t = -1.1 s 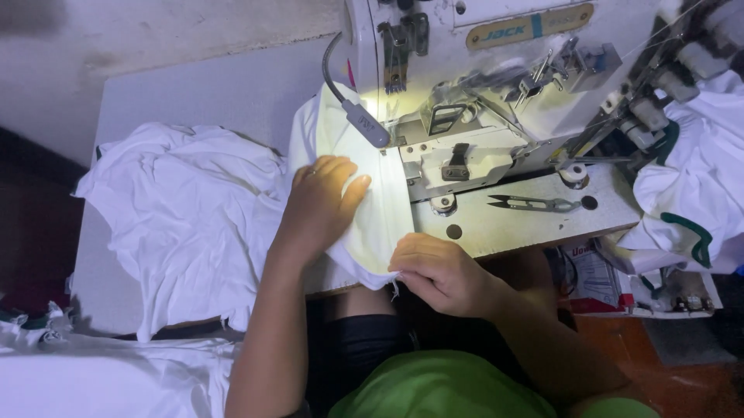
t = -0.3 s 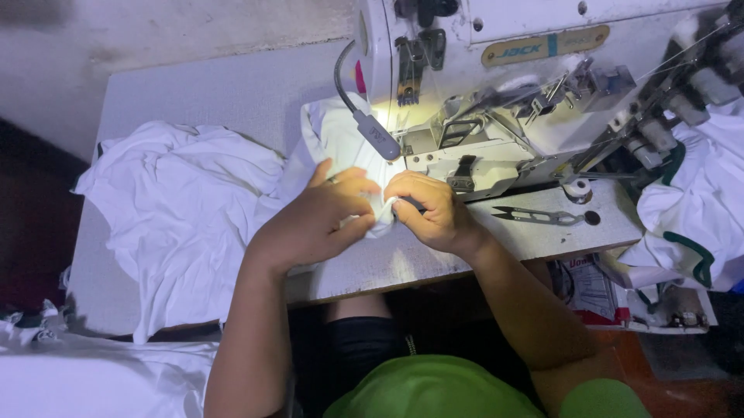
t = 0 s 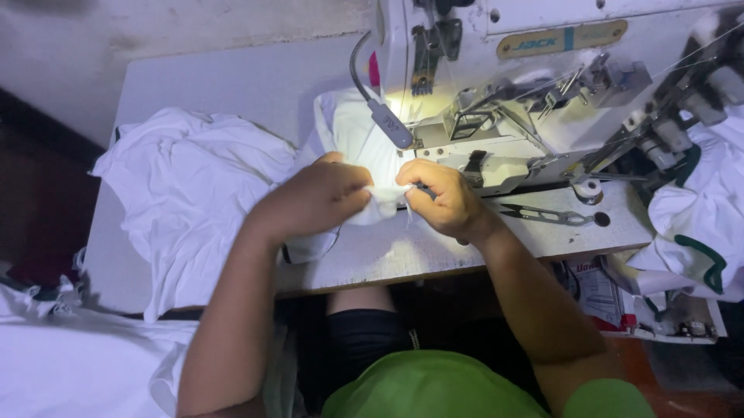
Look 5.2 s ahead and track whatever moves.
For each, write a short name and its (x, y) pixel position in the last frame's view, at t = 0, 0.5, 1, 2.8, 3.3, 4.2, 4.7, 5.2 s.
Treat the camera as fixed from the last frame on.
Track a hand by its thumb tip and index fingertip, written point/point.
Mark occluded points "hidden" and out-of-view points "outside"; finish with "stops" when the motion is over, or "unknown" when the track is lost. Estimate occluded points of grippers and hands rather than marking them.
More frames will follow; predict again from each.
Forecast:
white T-shirt with green trim: (355, 157) (340, 190) (375, 235) (348, 154) (333, 147) (334, 196) (351, 204) (340, 205)
metal thread snips: (544, 215) (544, 215) (544, 215) (544, 215) (544, 215) (544, 214) (414, 192) (434, 248)
left hand: (365, 199)/(356, 207) (326, 267)/(325, 275) (384, 172)/(373, 168) (427, 169)/(388, 138) (423, 167)/(382, 134) (329, 176)/(320, 175) (382, 233)/(374, 242) (397, 247)/(377, 207)
right hand: (405, 188)/(400, 193) (403, 208)/(394, 210) (409, 321)/(396, 312) (641, 224)/(632, 210) unknown

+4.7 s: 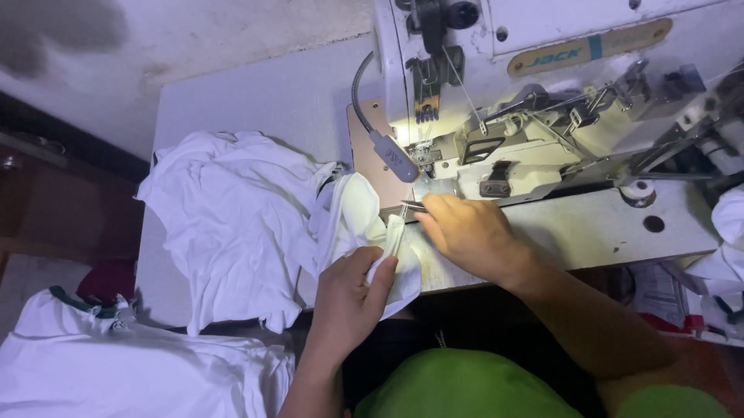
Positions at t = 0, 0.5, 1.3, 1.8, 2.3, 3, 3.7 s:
white T-shirt with green trim: (358, 232) (347, 234) (336, 299) outside outside outside outside
metal thread snips: (428, 209) (448, 270) hidden hidden hidden hidden hidden
left hand: (389, 263)/(384, 269) (403, 280)/(381, 239) (3, 368)/(10, 364) unknown
right hand: (419, 217)/(436, 219) (416, 280)/(406, 275) (586, 249)/(567, 228) unknown

